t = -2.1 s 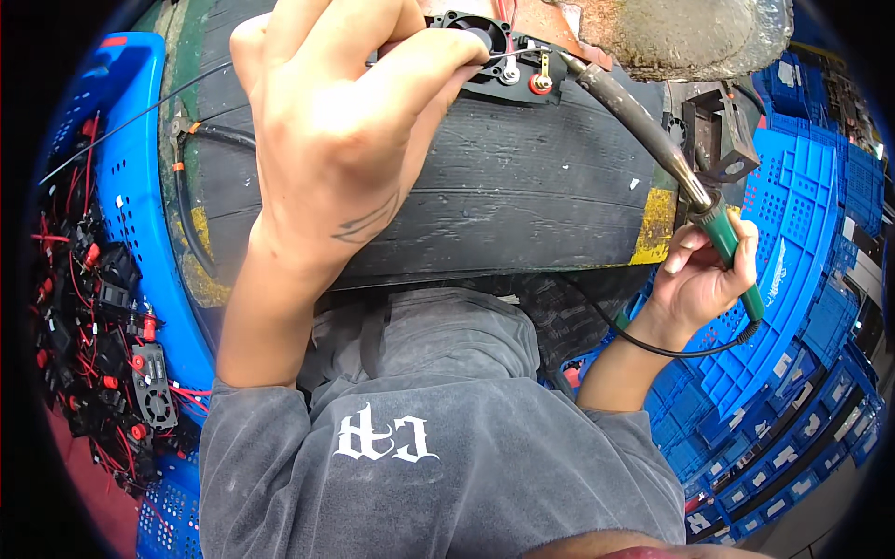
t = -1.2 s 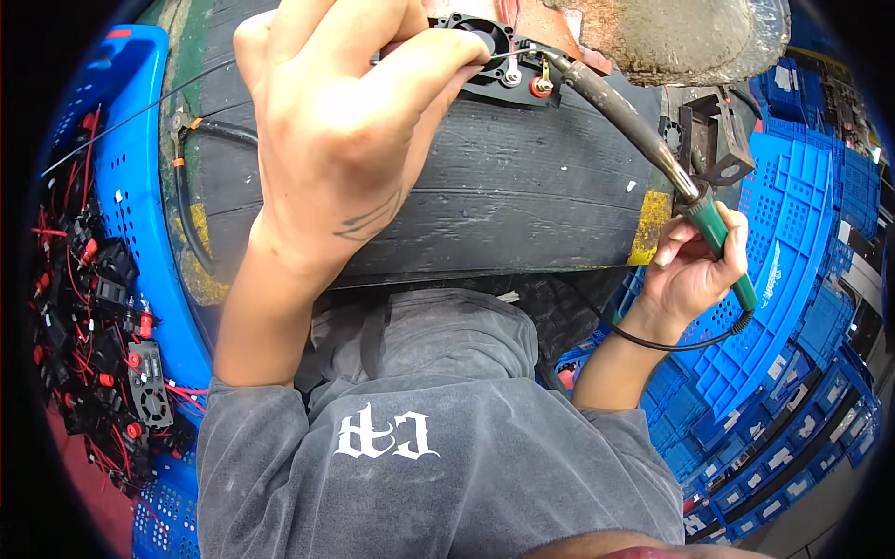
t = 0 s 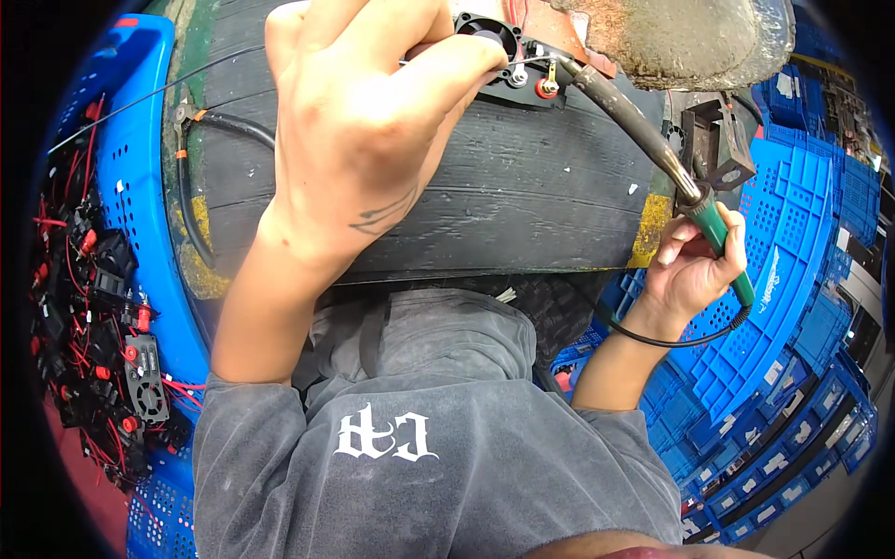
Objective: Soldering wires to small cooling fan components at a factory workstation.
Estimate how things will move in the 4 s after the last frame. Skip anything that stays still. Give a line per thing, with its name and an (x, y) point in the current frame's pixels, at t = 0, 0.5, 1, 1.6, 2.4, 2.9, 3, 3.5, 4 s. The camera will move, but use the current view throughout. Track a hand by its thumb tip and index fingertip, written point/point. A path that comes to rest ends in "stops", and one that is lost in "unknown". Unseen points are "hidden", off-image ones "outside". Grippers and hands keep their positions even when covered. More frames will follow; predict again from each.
long silver solder wire: (255, 49) (267, 46) (272, 41) (264, 49) (276, 44) (277, 47) (268, 46) (280, 48) (281, 45)
left hand: (469, 90)/(506, 49) (483, 94)/(513, 56) (486, 82)/(520, 61) (465, 86)/(494, 49) (477, 93)/(506, 57) stops

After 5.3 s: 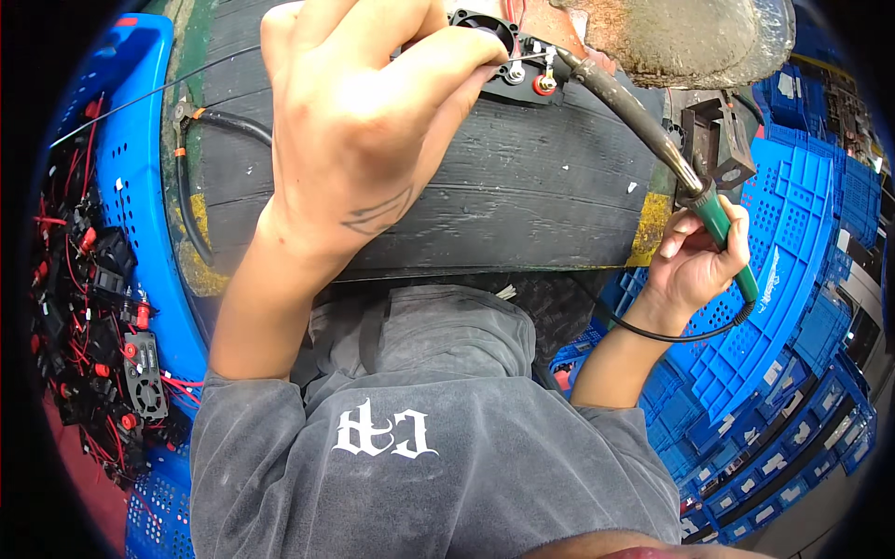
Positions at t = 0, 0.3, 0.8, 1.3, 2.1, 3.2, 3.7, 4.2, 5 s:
green-handled soldering iron: (677, 161) (684, 167) (698, 241) (687, 273) (679, 299) (666, 296) (667, 305) (671, 317) (652, 319)
long silver solder wire: (255, 48) (249, 50) (196, 72) stops
black fan panel with red wires: (513, 60) (513, 60) (513, 60) (529, 70) (591, 97) (545, 83) (525, 79) (499, 76) (291, 124)
left hand: (484, 86)/(507, 47) (493, 62)/(524, 47) (406, 115)/(430, 66) (453, 59)/outside (474, 94)/(521, 4) (459, 109)/(478, 12) (447, 112)/(465, 15) (424, 113)/(440, 16) (216, 220)/(177, 78)
right hand: (747, 228)/(717, 198) (747, 240)/(721, 207) (735, 305)/(721, 277) (706, 343)/(694, 319) (691, 351)/(685, 330) (678, 345)/(671, 326) (672, 355)/(675, 337) (661, 362)/(673, 352) (626, 378)/(633, 370)

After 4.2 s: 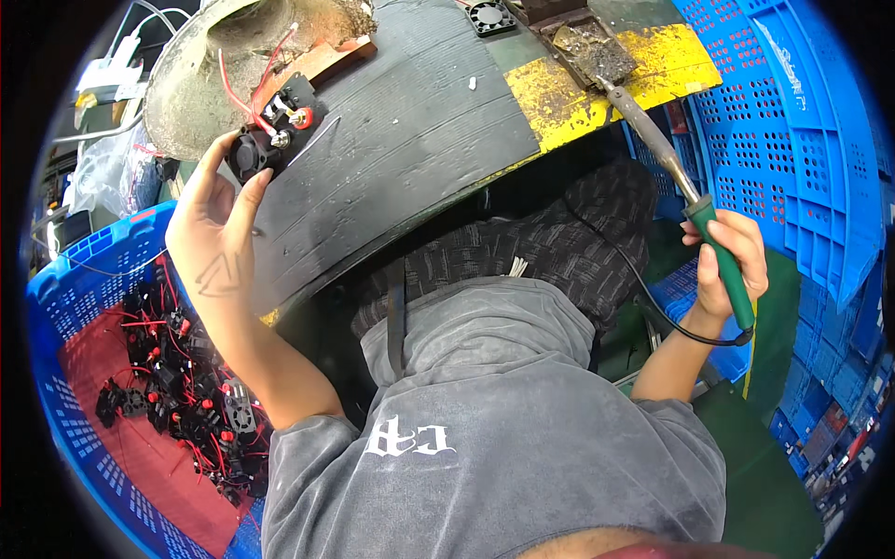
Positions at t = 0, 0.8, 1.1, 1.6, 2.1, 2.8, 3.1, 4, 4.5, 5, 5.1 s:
green-handled soldering iron: (681, 179) (660, 195) (674, 211) (684, 161) (649, 161) (625, 175) (621, 160) (649, 195) (678, 224) (688, 226) (686, 224)
black fan panel with red wires: (277, 130) (213, 219) (226, 249) (166, 315) (169, 166) stops
black fan panel with red wires: hidden hidden hidden hidden hidden hidden hidden (167, 339) (122, 324) (347, 122) (366, 113)
left hand: (264, 175)/(234, 137) (207, 268)/(167, 226) (217, 292)/(181, 245) (172, 351)/(138, 314) (170, 182)/(151, 178) (172, 190)/(168, 193) (167, 370)/(148, 348) (177, 353)/(147, 339) (161, 330)/(87, 309) (325, 131)/(367, 82) (330, 127)/(378, 74)
right hand: (706, 244)/(715, 222) (677, 287)/(668, 270) (683, 295)/(674, 279) (707, 282)/(713, 245) (700, 272)/(694, 217) (679, 272)/(670, 220) (689, 251)/(668, 198) (695, 280)/(683, 235) (709, 308)/(704, 257) (715, 318)/(711, 270) (715, 321)/(712, 270)

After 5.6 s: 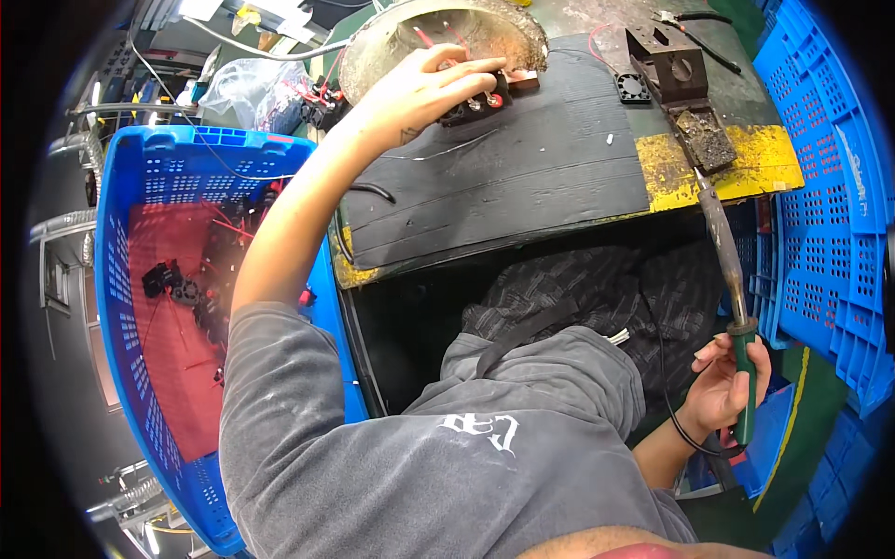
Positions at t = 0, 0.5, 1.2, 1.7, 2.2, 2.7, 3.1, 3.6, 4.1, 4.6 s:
green-handled soldering iron: (736, 291) (725, 280) (697, 239) (677, 206) (649, 155) (622, 134) stops
long silver solder wire: (291, 176) (291, 176) (291, 176) (341, 165) (337, 147) (351, 143) (354, 145) (353, 142) (357, 140) (360, 141)
left hand: (446, 94)/(488, 79) (443, 116)/(488, 94) (461, 121)/(468, 82) (439, 172)/(439, 153) (425, 127)/(421, 110) (434, 132)/(430, 112) (431, 139)/(434, 109) (429, 136)/(440, 103) (432, 136)/(442, 103) (437, 133)/(442, 106)
right hand: (747, 383)/(752, 337) (742, 372)/(745, 323) (730, 329)/(725, 279) (735, 296)/(723, 225) (725, 221)/(693, 160) (697, 153)/(664, 128) (694, 148)/(661, 121) (685, 148)/(655, 122) (693, 146)/(660, 123) (695, 147)/(660, 127)

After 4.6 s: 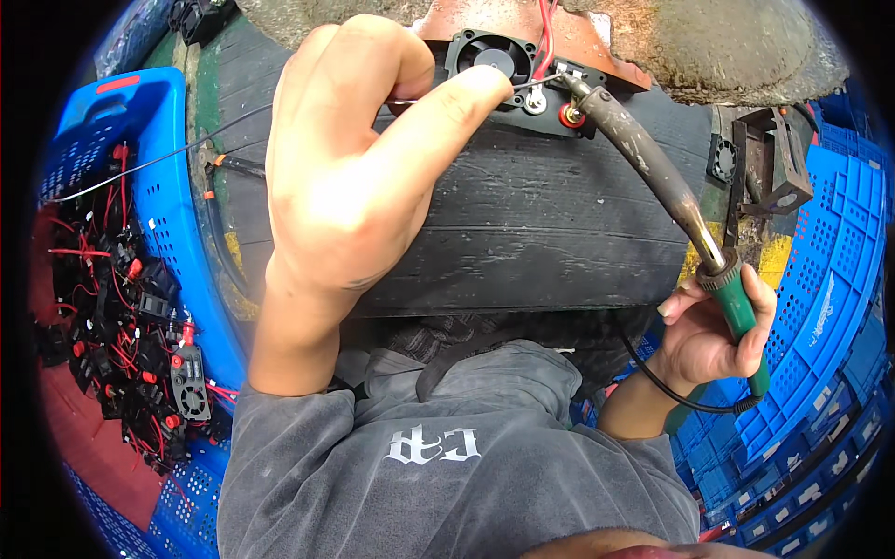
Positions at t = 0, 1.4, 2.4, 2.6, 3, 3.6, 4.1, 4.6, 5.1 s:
green-handled soldering iron: (696, 231) (703, 231) (705, 218) (705, 215) (706, 210) (716, 222) (705, 222) stops
long silver solder wire: (263, 108) (263, 114) (266, 116) (265, 115) (263, 115) (270, 115) (294, 107) (303, 100) (305, 99)
left hand: (447, 118)/(495, 75) (459, 106)/(492, 75) (450, 97)/(474, 76) (451, 97)/(472, 75) (451, 99)/(469, 77) (461, 103)/(477, 80) (477, 104)/(505, 85) (498, 99)/(525, 79) (488, 98)/(511, 79)

